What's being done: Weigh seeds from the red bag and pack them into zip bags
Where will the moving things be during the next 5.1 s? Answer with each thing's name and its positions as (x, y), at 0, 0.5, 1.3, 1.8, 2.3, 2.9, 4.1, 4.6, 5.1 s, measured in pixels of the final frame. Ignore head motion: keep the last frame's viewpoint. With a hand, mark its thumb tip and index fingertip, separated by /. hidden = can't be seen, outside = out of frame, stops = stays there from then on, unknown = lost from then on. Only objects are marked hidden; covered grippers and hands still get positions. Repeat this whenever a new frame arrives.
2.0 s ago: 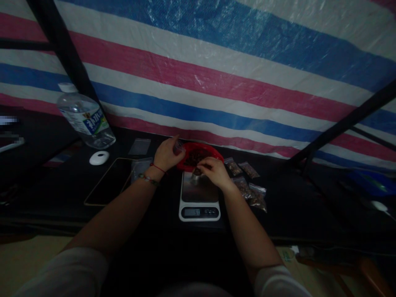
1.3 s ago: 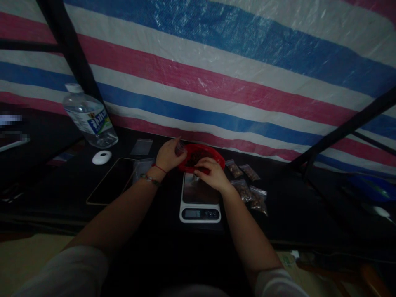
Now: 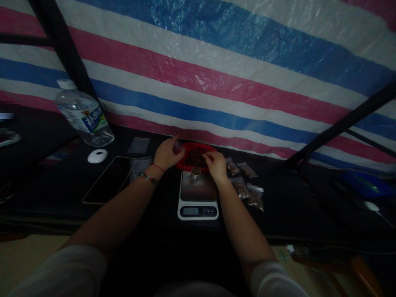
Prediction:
right hand: (204, 155)/(203, 156) (200, 164)/(199, 166) (204, 158)/(201, 156) (197, 173)/(195, 171) (195, 174)/(193, 172) (194, 173)/(194, 173) (195, 175)/(194, 173) (196, 172)/(196, 170) (206, 157)/(204, 152)

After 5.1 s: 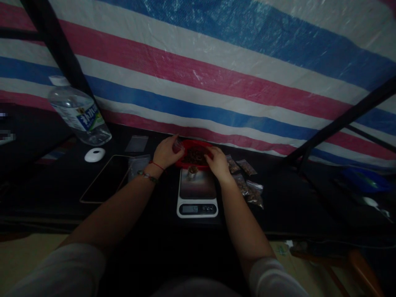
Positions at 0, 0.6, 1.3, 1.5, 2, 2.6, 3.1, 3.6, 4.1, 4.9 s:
small clear plastic cup: (192, 172) (192, 172) (199, 159) (201, 156) (200, 158) (199, 156) (203, 160) (208, 151) (202, 155) (192, 158)
small clear zip bag: (177, 146) (177, 144) (182, 151) (189, 157) (193, 160) (192, 160) (194, 160) (187, 156) (170, 143) (175, 160)
left hand: (183, 150)/(180, 135) (183, 149)/(178, 130) (188, 156)/(188, 138) (193, 164)/(197, 145) (197, 167)/(199, 148) (198, 166)/(198, 145) (197, 167)/(199, 146) (193, 160)/(191, 157) (177, 145)/(171, 134) (180, 154)/(179, 150)
right hand: (205, 155)/(203, 149) (206, 162)/(197, 157) (199, 167)/(196, 155) (201, 163)/(201, 151) (200, 163)/(196, 152) (203, 160)/(197, 147) (202, 165)/(197, 148) (208, 157)/(208, 143) (203, 160)/(201, 149) (196, 161)/(189, 160)

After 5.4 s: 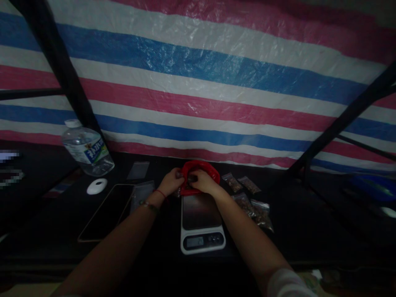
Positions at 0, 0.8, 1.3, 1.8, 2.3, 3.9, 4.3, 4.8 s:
small clear plastic cup: (192, 178) (198, 172) (193, 176) (195, 175) (194, 175) (203, 182) (204, 197) (202, 199)
small clear zip bag: (178, 184) (177, 183) (178, 184) (177, 185) (176, 185) (172, 181) (167, 166) (185, 177)
left hand: (183, 179)/(182, 172) (183, 177)/(182, 169) (183, 179)/(183, 172) (184, 177)/(185, 172) (185, 174)/(185, 174) (176, 176)/(176, 177) (171, 166)/(170, 166) (183, 174)/(185, 172)
right hand: (192, 184)/(187, 181) (198, 177)/(196, 167) (196, 179)/(191, 178) (194, 179)/(190, 175) (195, 181)/(188, 173) (202, 188)/(199, 176) (204, 203)/(200, 186) (201, 176)/(192, 170)

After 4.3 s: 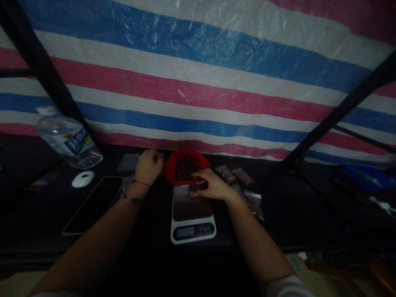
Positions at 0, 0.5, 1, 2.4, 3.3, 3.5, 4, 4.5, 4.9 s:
small clear plastic cup: (194, 189) (193, 191) (193, 191) (199, 179) (193, 177) (193, 175) (196, 172) (195, 177) (191, 176)
small clear zip bag: (157, 158) (175, 169) (182, 175) (179, 171) (186, 180) (184, 178) (182, 173) (171, 171) (184, 179)
left hand: (161, 158)/(161, 158) (172, 166)/(175, 164) (182, 174)/(183, 173) (186, 178)/(184, 168) (194, 187)/(194, 175) (192, 184)/(192, 173) (188, 179)/(188, 168) (177, 168)/(178, 158) (191, 186)/(193, 169)
right hand: (195, 195)/(191, 178) (191, 167)/(182, 161) (183, 169)/(180, 174) (196, 186)/(194, 175) (193, 182)/(190, 171) (195, 181)/(193, 167) (198, 179)/(197, 162) (197, 183)/(195, 168) (195, 181)/(194, 171)

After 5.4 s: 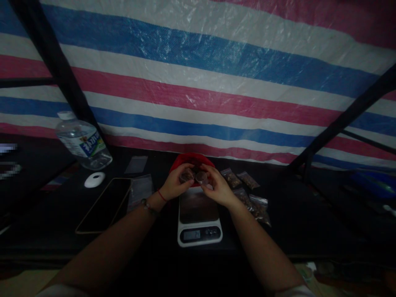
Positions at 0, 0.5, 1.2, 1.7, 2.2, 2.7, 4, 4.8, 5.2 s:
small clear plastic cup: (201, 177) (198, 195) stops
small clear zip bag: (187, 176) (175, 177) (184, 165) (184, 167) (185, 169) (186, 168) (186, 172) (197, 156) (188, 170)
left hand: (193, 181)/(193, 167) (173, 165)/(186, 164) (175, 167)/(181, 159) (182, 167)/(182, 161) (179, 161)/(178, 161) (179, 161)/(178, 161) (182, 166)/(182, 165) (173, 158)/(172, 158) (179, 164)/(178, 164)
right hand: (203, 185)/(202, 166) (198, 191)/(193, 174) (189, 158)/(188, 159) (188, 160)/(187, 162) (189, 161)/(188, 162) (189, 159)/(188, 160) (184, 165)/(184, 166) (201, 151)/(200, 151) (185, 163)/(185, 163)

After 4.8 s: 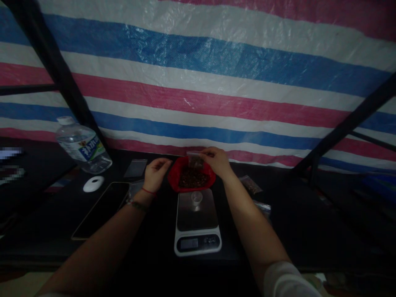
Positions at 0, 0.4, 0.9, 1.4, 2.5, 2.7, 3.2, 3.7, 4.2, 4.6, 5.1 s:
small clear zip bag: (196, 160) (186, 174) (185, 177) (184, 173) (250, 183) stops
small clear zip bag: hidden hidden hidden hidden hidden (141, 193) (140, 193) (138, 178) (195, 162) (192, 163) (190, 167)
left hand: (171, 162)/(170, 162) (178, 168)/(177, 168) (180, 170)/(180, 170) (175, 167)/(176, 167) (164, 165)/(162, 170) (146, 200)/(144, 201) (143, 206)/(142, 209) (141, 186)/(141, 187) (190, 172)/(193, 170) (195, 178)/(198, 174) (195, 178)/(193, 174)
right hand: (199, 155)/(199, 155) (184, 167)/(183, 167) (182, 169)/(180, 170) (187, 164)/(188, 165) (199, 207)/(194, 190) (199, 205)/(196, 192) (203, 196)/(200, 182) (208, 190)/(206, 179) (195, 175)/(193, 168) (199, 177)/(194, 177) (201, 178)/(197, 179)

